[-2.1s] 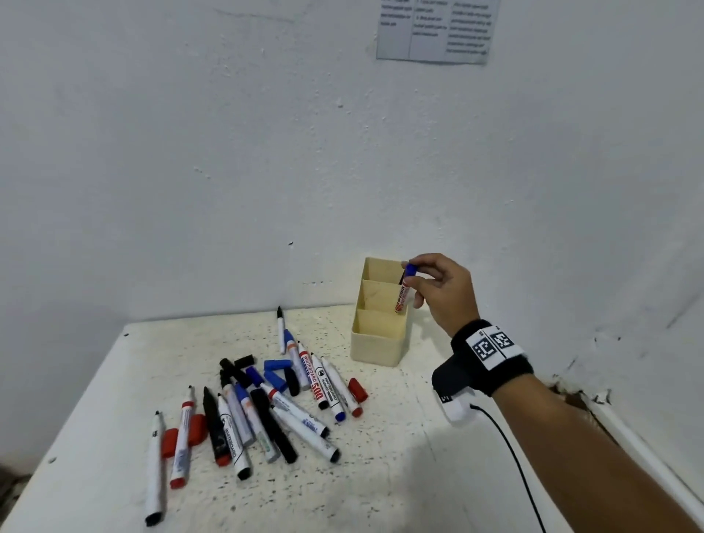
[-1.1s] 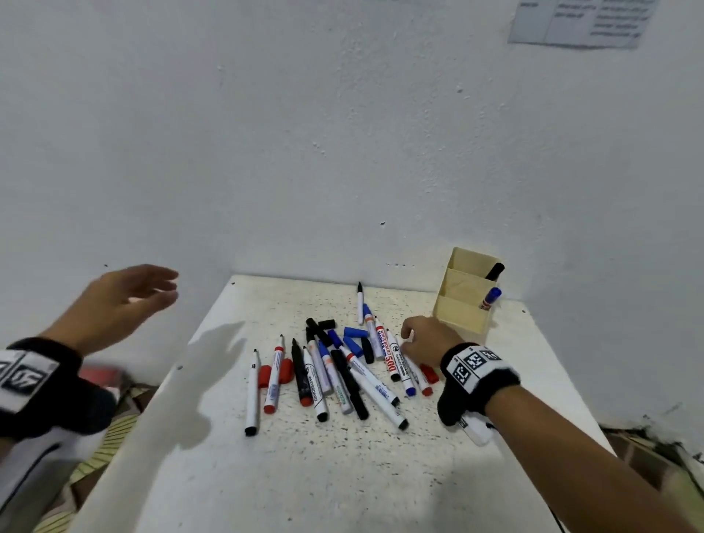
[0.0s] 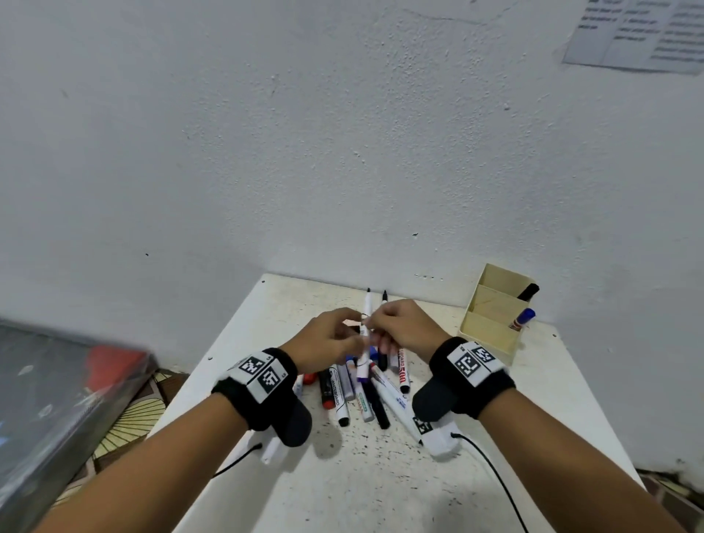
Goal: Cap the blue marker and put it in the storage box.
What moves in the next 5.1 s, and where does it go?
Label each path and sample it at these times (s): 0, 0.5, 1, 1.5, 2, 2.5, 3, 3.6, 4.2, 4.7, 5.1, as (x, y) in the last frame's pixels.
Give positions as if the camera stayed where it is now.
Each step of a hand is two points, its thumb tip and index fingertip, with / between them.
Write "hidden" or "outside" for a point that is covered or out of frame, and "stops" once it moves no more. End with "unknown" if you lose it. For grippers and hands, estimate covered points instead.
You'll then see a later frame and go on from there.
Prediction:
white marker with black logo and blue end: (364, 339) (297, 320) (305, 328) (327, 329) (307, 318) (206, 328) (214, 302) (245, 297) (331, 286) (338, 312) (313, 327)
blue marker cap: hidden hidden hidden (354, 309) (289, 304) (289, 304) (286, 288) (283, 271) (356, 274) (375, 301) (376, 356)
left hand: (364, 339)/(363, 328) (296, 329)/(300, 325) (304, 338)/(307, 334) (332, 341)/(336, 341) (313, 329)/(318, 326) (212, 336)/(214, 335) (215, 305)/(217, 305) (244, 300)/(247, 299) (329, 290)/(331, 291) (337, 321)/(325, 325) (312, 336)/(299, 340)
right hand: (368, 323)/(368, 332) (363, 339)/(359, 335) (370, 341)/(370, 340) (364, 301)/(357, 304) (381, 317)/(371, 311) (305, 311)/(299, 305) (278, 278)/(273, 276) (282, 282)/(283, 277) (361, 285)/(352, 271) (372, 308)/(365, 296) (402, 310)/(394, 306)

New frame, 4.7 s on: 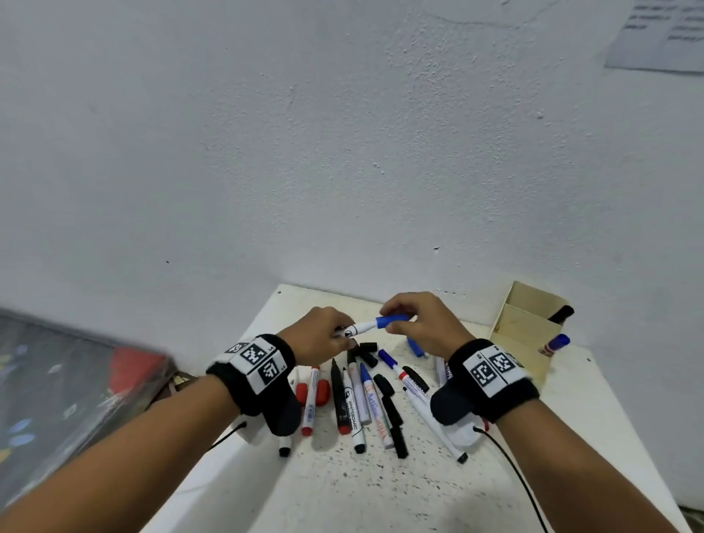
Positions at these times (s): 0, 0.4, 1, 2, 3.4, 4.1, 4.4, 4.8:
white marker with black logo and blue end: (353, 330) (327, 345) (339, 345) (336, 350) (342, 347) (334, 350) (338, 353) (340, 357)
blue marker cap: (392, 321) (392, 377) (392, 377) (392, 377) (392, 377) (392, 377) (384, 372) (361, 350)
blue marker cap: (415, 346) (415, 346) (399, 350) (406, 352) stops
dark blue marker cap: (386, 358) (386, 358) (386, 358) (386, 358) (374, 322) (373, 359) stops
left hand: (352, 342)/(338, 346) (325, 355)/(311, 361) (341, 355)/(333, 362) (339, 360)/(331, 366) (345, 358)/(335, 365) (337, 362)/(324, 368) (340, 365)/(328, 371) (343, 367)/(334, 372)
right hand: (389, 329)/(382, 315) (420, 329)/(412, 324) (405, 349)/(393, 345) (410, 349)/(408, 343) (381, 316)/(381, 314) (397, 353)/(392, 342) (390, 372)/(395, 367) (371, 344)/(361, 342)

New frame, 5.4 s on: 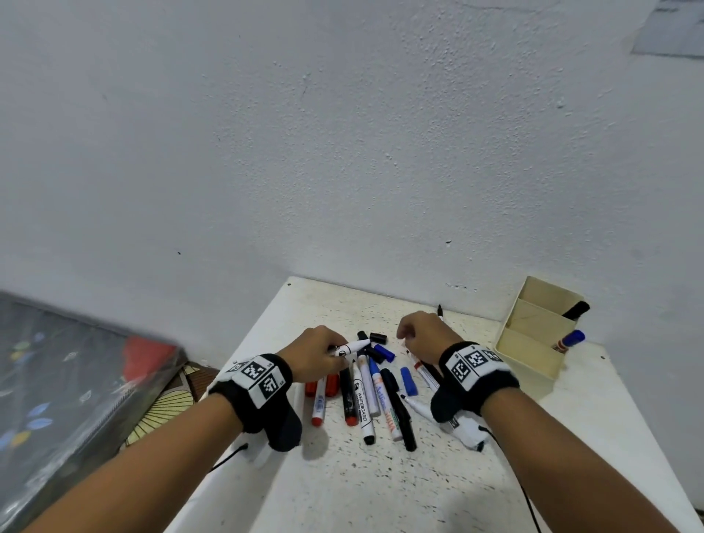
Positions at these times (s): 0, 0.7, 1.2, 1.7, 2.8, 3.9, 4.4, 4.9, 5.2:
white marker with black logo and blue end: (348, 348) (341, 346) (341, 344) (346, 348) (349, 340) (557, 296) (558, 338) (556, 344) (556, 344)
blue marker cap: (420, 348) (420, 348) (398, 332) (383, 339) (406, 368) stops
dark blue marker cap: (384, 353) (384, 353) (384, 353) (384, 353) (367, 331) (579, 273) (563, 332) stops
plain white marker with black end: (421, 410) (421, 410) (421, 410) (421, 410) (421, 410) (421, 410) (421, 410) (421, 410) (451, 452)
left hand: (346, 360)/(341, 365) (340, 358)/(333, 363) (339, 354)/(335, 360) (341, 357)/(345, 364) (351, 351)/(343, 346) unknown
right hand: (414, 338)/(399, 338) (459, 323)/(444, 324) (404, 340)/(407, 333) (389, 344)/(384, 337) (369, 325)/(375, 326) (562, 283)/(568, 272) (555, 342)/(553, 323) (436, 409)/(435, 398) (422, 381)/(418, 366)

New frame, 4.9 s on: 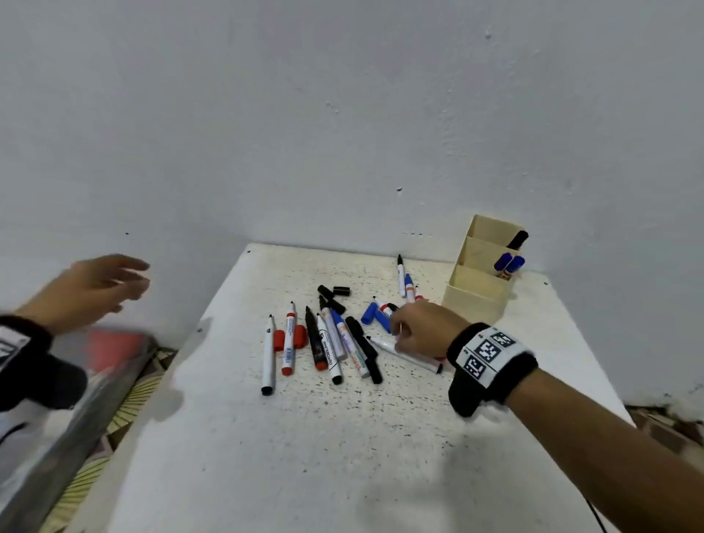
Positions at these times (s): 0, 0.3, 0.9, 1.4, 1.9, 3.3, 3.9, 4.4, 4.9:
plain white marker with black end: (407, 355) (391, 328) (307, 314) (327, 319) (329, 325) (365, 325) (335, 322) (296, 322) (341, 320)
black marker cap: (374, 373) (374, 373) (369, 363) (372, 300) (380, 317) (518, 400) (385, 338) (378, 285) (371, 303)
left hand: (152, 281)/(147, 256) (307, 285)/(303, 293) (320, 320)/(312, 328) (329, 332)/(335, 330) (324, 336)/(335, 333) (366, 339)/(373, 338) (336, 337)/(342, 336) (298, 336)/(298, 338) (344, 334)/(346, 332)
right hand: (396, 343)/(395, 334) (382, 320)/(377, 307) (363, 374)/(372, 355) (380, 296)/(366, 296) (388, 317)/(382, 316) (491, 420)/(497, 406) (371, 345)/(389, 346) (377, 292)/(366, 291) (368, 294)/(369, 295)

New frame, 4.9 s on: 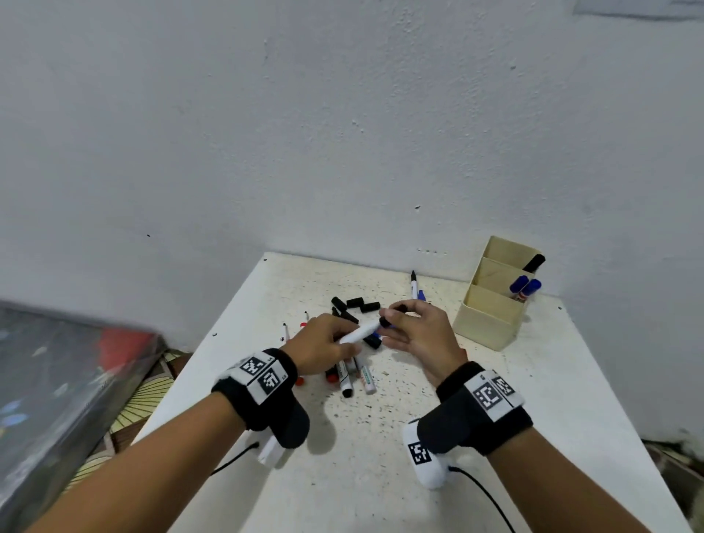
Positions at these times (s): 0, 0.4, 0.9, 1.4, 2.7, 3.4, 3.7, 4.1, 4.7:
plain white marker with black end: (357, 334) (352, 329) (322, 323) (323, 325) (301, 321) (309, 318) (325, 321) (321, 315) (292, 317)
black marker cap: (389, 319) (395, 303) (387, 343) hidden hidden (384, 347) stops
left hand: (360, 347)/(361, 346) (356, 341)/(357, 341) (324, 335)/(322, 341) (325, 338)/(324, 342) (301, 332)/(299, 340) (309, 330)/(309, 333) (322, 333)/(326, 335) (323, 326)/(327, 326) (292, 330)/(291, 334)
right hand: (386, 310)/(386, 311) (395, 292)/(393, 298) (378, 334)/(385, 331) (360, 330)/(368, 327) (355, 301)/(351, 303) (362, 299)/(355, 298) (348, 299)/(337, 297) (353, 298)/(346, 290) (356, 299)/(346, 297)

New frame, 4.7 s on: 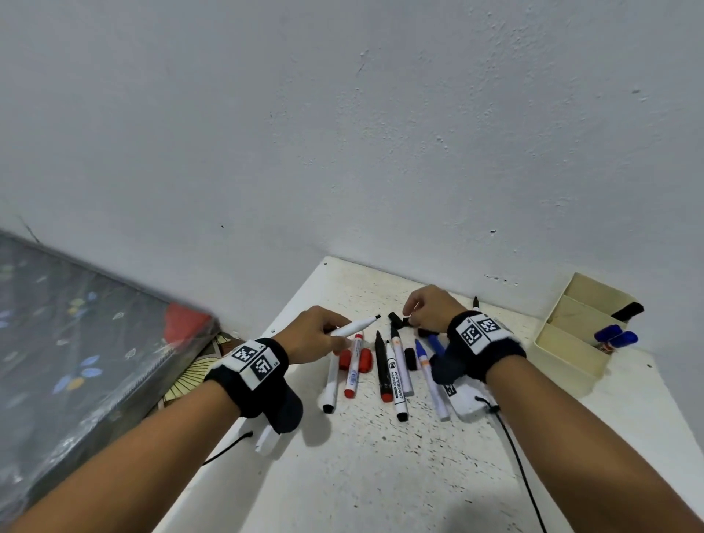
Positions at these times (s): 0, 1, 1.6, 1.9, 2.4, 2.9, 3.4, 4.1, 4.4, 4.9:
plain white marker with black end: (351, 329) (372, 332) (363, 331) (360, 330) (360, 333) (392, 345) (400, 350) (370, 334) (362, 333) (377, 336)
black marker cap: (395, 320) (415, 318) (422, 324) (422, 324) (422, 324) (422, 324) (423, 329) (423, 334) (409, 313) (416, 323)
black marker cap with clip: hidden hidden hidden hidden (437, 336) (463, 373) (434, 344) hidden hidden hidden
left hand: (349, 341)/(348, 346) (366, 348)/(370, 349) (360, 345)/(359, 348) (357, 343)/(360, 345) (355, 346)/(361, 347) (387, 357)/(394, 357) (394, 364)/(407, 365) (364, 348)/(368, 354) (357, 346)/(361, 347) (369, 351)/(373, 353)
right hand: (414, 319)/(404, 315) (425, 325)/(417, 316) (409, 341)/(409, 336) (413, 321)/(412, 314) (437, 345)/(436, 337) (461, 382)/(462, 373) (433, 351)/(425, 341) (426, 338)/(423, 332) (408, 319)/(407, 314) (416, 328)/(411, 323)

